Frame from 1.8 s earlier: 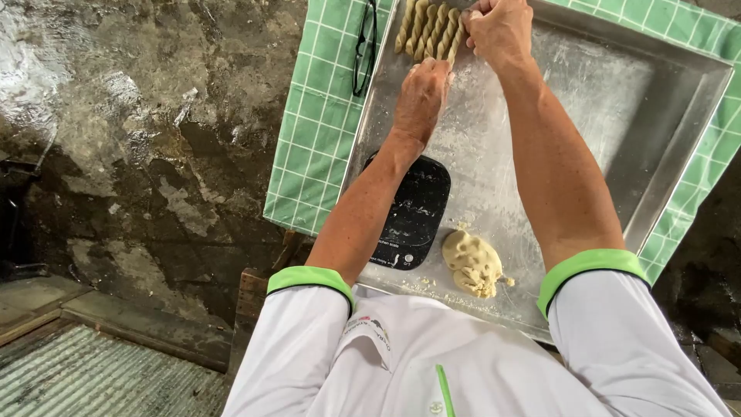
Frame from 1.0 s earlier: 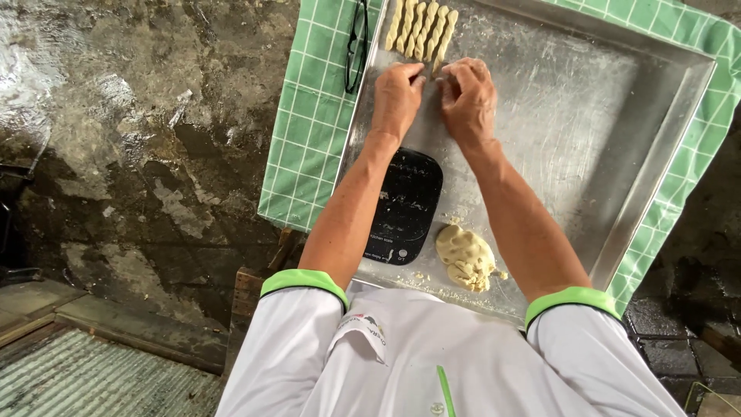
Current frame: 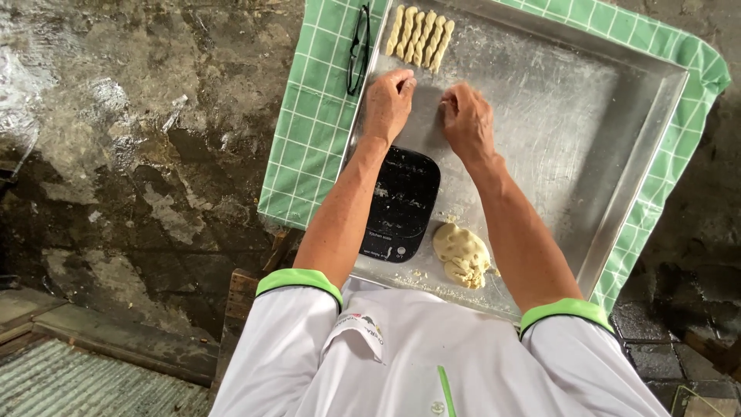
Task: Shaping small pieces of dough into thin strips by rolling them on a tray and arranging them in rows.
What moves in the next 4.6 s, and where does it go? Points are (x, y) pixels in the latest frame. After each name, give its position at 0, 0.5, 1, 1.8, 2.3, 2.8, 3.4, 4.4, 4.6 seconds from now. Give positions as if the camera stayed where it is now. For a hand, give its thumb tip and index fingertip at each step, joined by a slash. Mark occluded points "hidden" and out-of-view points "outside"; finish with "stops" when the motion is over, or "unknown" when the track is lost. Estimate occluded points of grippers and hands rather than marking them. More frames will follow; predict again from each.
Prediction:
left hand: (414, 80)/(418, 81) (438, 102)/(430, 71) (453, 176)/(464, 159) (467, 272)/(484, 249) (463, 272)/(481, 249) (467, 275)/(479, 248) (465, 275)/(477, 250) (467, 234)/(474, 225) (412, 196)/(413, 190)
right hand: (448, 101)/(447, 104) (467, 141)/(458, 130) (492, 197)/(490, 186) (481, 286)/(495, 263) (482, 281)/(486, 263) (486, 284)/(490, 264) (492, 280)/(505, 258) (499, 241)/(492, 239) (510, 236)/(504, 235)

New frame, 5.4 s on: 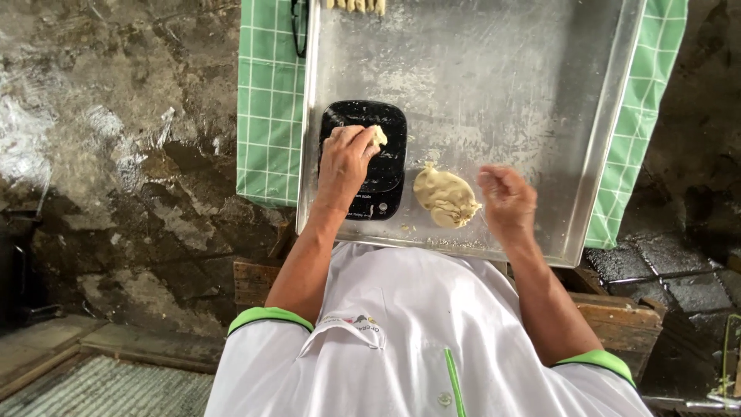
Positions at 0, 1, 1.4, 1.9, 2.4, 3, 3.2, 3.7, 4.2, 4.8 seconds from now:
small dough piece: (375, 137) (463, 182) (464, 189) (469, 189) (483, 180) (485, 190) (485, 179) (473, 207) (463, 184) (467, 186)
left hand: (382, 149)/(376, 130) (465, 192)/(460, 183) (460, 195)/(461, 184) (471, 202)/(468, 183) (478, 186)/(480, 171) (486, 199)/(481, 198) (482, 188)/(481, 189) (469, 206)/(469, 210) (462, 188)/(465, 170) (467, 193)/(462, 183)
right hand: (483, 171)/(482, 170) (470, 184)/(474, 178) (475, 191)/(482, 182) (475, 193)/(476, 191) (474, 186)/(482, 170) (478, 193)/(487, 184) (489, 179)/(486, 173) (467, 225)/(478, 181) (456, 207)/(467, 178) (465, 201)/(472, 185)

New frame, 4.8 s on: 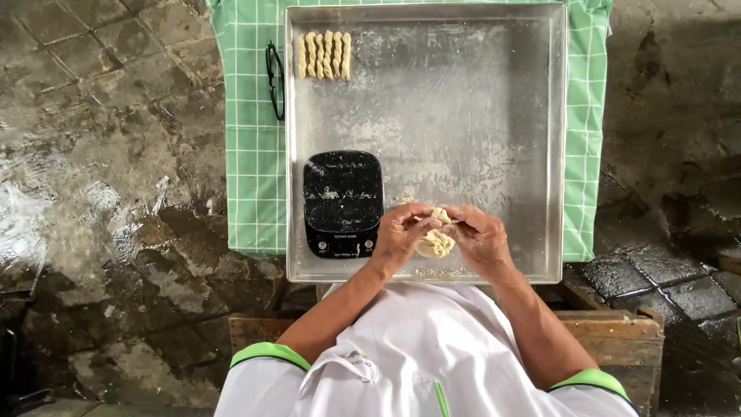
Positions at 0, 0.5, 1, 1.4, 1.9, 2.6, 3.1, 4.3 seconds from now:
small dough piece: (440, 215) (444, 220) (439, 215) (449, 237) (448, 217) (448, 216) (457, 221) (451, 236)
left hand: (441, 222)/(435, 213) (445, 226)/(446, 231) (441, 227)/(439, 208) (445, 239)/(442, 242) (447, 218)/(447, 210) (441, 215)/(447, 215) (452, 230)/(454, 234) (450, 230)/(446, 234)
right hand: (441, 229)/(445, 214) (441, 226)/(442, 215) (436, 228)/(433, 216) (441, 252)/(442, 224) (442, 227)/(447, 214) (448, 222)/(455, 218) (463, 222)/(476, 205) (444, 246)/(441, 221)

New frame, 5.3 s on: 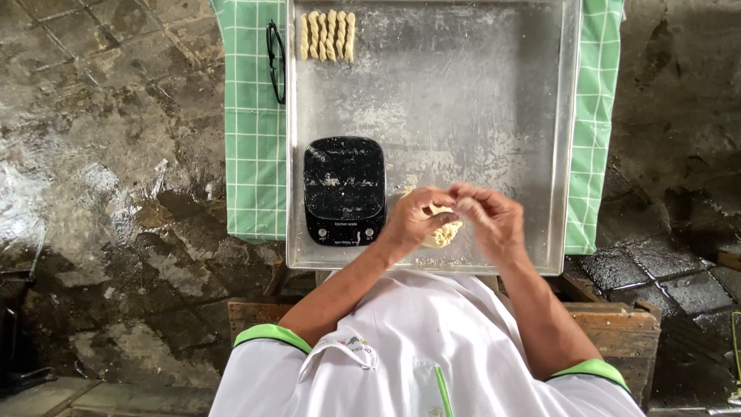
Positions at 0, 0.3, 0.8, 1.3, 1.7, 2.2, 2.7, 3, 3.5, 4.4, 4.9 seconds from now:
small dough piece: (446, 208) (462, 184) (486, 149) (486, 164) (485, 176) (485, 190) (494, 173) (461, 195) (454, 207) (483, 177) (496, 163)
left hand: (458, 220)/(455, 205) (329, 150)/(327, 139) (301, 151)/(285, 142) (306, 149)/(287, 144) (306, 149)/(284, 144) (309, 151)/(284, 144) (417, 202)/(412, 182) (450, 207)/(451, 194) (453, 201)/(449, 201) (471, 216)/(472, 206) (304, 165)/(274, 151)
right hand: (456, 200)/(457, 190) (485, 210)/(479, 175) (475, 104)/(495, 59) (471, 153)/(483, 122) (467, 155)/(485, 116) (483, 199)/(492, 181) (507, 168)/(516, 165) (469, 197)/(472, 188) (462, 210)/(462, 199) (483, 190)/(493, 158) (470, 115)/(480, 77)

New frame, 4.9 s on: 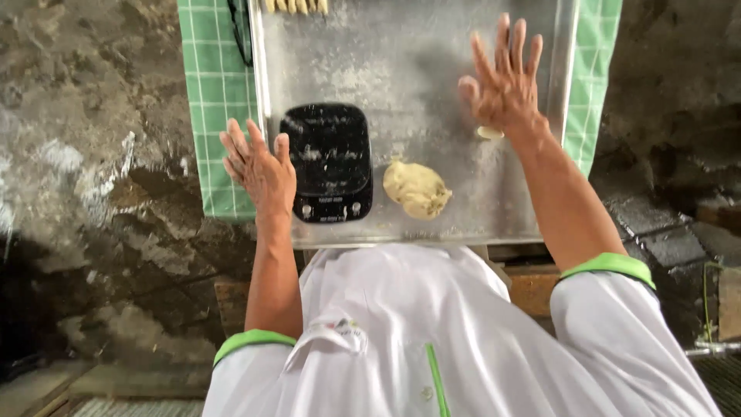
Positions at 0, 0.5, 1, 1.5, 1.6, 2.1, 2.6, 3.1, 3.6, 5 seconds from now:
small dough piece: (490, 132) hidden hidden hidden hidden (488, 87) (485, 120) (482, 151) (485, 119) hidden
left hand: (283, 139)/(249, 123) (285, 137)/(264, 126) (290, 132)/(263, 128) (292, 135)/(263, 123) stops
right hand: (463, 80)/(475, 35) (456, 133)/(462, 95) (458, 151)/(478, 113) (463, 49)/(488, 0) (457, 103)/(477, 60) (477, 32)/outside (466, 104)/(478, 71) (458, 157)/(477, 118) (460, 132)/(491, 95) (466, 81)/(483, 40)

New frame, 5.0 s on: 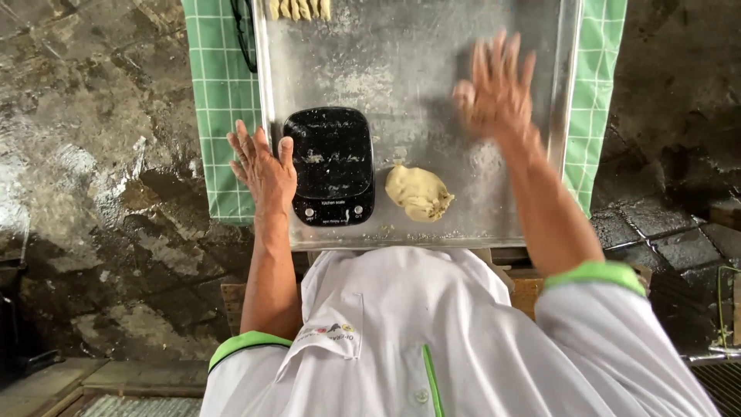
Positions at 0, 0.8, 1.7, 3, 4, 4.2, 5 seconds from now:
small dough piece: hidden hidden (487, 89) (485, 99) (491, 123) (492, 120) (493, 127)
right hand: (463, 81)/(480, 40) (450, 127)/(464, 88) (468, 38)/outside (475, 59)/(502, 14) (437, 146)/(462, 104) (437, 141)/(462, 100) (435, 158)/(457, 118)

